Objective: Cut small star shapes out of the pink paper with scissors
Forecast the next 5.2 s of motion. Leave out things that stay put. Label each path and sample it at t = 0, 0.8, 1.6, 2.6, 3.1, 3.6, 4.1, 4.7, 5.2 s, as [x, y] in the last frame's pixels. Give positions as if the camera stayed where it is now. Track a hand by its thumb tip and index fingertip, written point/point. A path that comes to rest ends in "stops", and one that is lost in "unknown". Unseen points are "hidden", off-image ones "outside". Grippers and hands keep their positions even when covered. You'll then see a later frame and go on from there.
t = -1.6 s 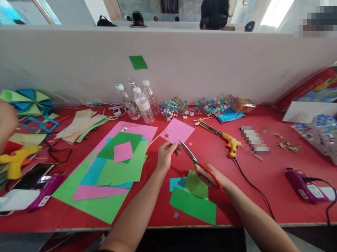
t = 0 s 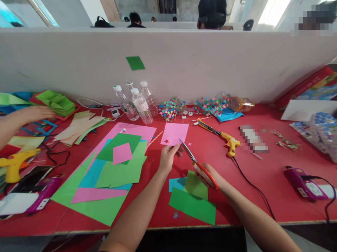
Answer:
pink paper with star outlines and cutouts: [175, 134] [176, 134] [182, 137] [183, 139] [184, 139] [186, 142] stops
left hand: [179, 144]/[181, 148] [177, 143]/[178, 147] [176, 142]/[175, 147] [173, 143]/[171, 149] [174, 142]/[174, 145] [174, 143]/[173, 148] stops

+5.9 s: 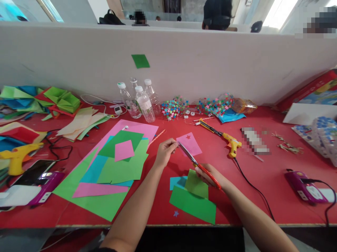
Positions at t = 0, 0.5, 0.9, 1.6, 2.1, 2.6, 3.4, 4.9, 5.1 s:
pink paper with star outlines and cutouts: [189, 144] [189, 144] [189, 144] [188, 145] [190, 140] [189, 137] [186, 135] [187, 138] [188, 140]

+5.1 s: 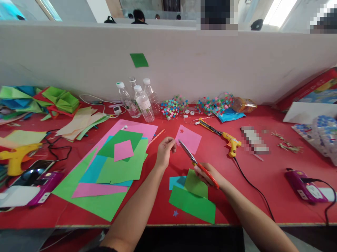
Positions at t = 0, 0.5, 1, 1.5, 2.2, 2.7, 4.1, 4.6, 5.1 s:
pink paper with star outlines and cutouts: [188, 139] [190, 138] [184, 145] [183, 145] [185, 148] stops

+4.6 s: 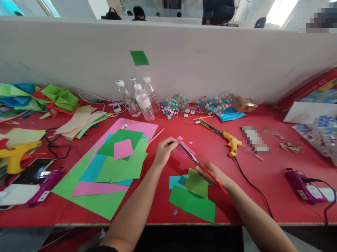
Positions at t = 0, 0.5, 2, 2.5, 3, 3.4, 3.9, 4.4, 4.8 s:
pink paper with star outlines and cutouts: [185, 148] [185, 148] [190, 147] [190, 146] [190, 145] [189, 146] [212, 141] stops
red and yellow handled scissors: [198, 164] [198, 164] [197, 162] [197, 162] [197, 163] [204, 156] [231, 141] [232, 142] [230, 144]
small pink paper star: hidden hidden hidden hidden hidden [179, 142] [182, 143] [192, 142] hidden
left hand: [177, 142]/[176, 146] [177, 142]/[176, 146] [180, 143]/[179, 146] [180, 143]/[180, 146] [180, 142]/[180, 145] [179, 142]/[178, 144] [184, 144]/[182, 147] [191, 142]/[190, 143] [188, 146]/[192, 144]
right hand: [193, 168]/[201, 175] [193, 168]/[201, 176] [196, 165]/[198, 176] [194, 165]/[198, 176] [192, 165]/[199, 175] [197, 160]/[204, 165] [217, 146]/[222, 154] [220, 145]/[225, 153] [218, 147]/[222, 154]

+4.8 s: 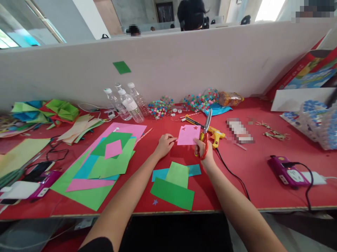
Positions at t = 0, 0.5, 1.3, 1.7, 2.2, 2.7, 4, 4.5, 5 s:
pink paper with star outlines and cutouts: [189, 135] [176, 143] [132, 238] hidden hidden hidden hidden hidden hidden
red and yellow handled scissors: [205, 134] [190, 139] [191, 228] hidden hidden hidden hidden hidden hidden
left hand: [173, 142]/[177, 140] [164, 143]/[168, 143] outside/[126, 237] unknown
right hand: [194, 139]/[199, 145] [183, 146]/[188, 153] [157, 248]/[174, 247] unknown

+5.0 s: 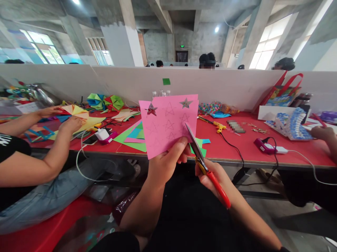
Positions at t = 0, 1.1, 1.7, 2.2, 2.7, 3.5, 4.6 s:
pink paper with star outlines and cutouts: [169, 125] [170, 126] [177, 126] [175, 130] [175, 131] [175, 132] [166, 125]
red and yellow handled scissors: [201, 160] [201, 160] [208, 159] [204, 159] [203, 163] [204, 163] [199, 164]
left hand: [185, 138]/[187, 149] [187, 138]/[189, 151] [182, 139]/[182, 141] [185, 139]/[186, 143] unknown
right hand: [198, 179]/[200, 178] [200, 175]/[201, 178] [211, 174]/[207, 180] [202, 172]/[197, 178] [201, 174]/[198, 181] [200, 174]/[198, 180] [196, 177]/[195, 181]

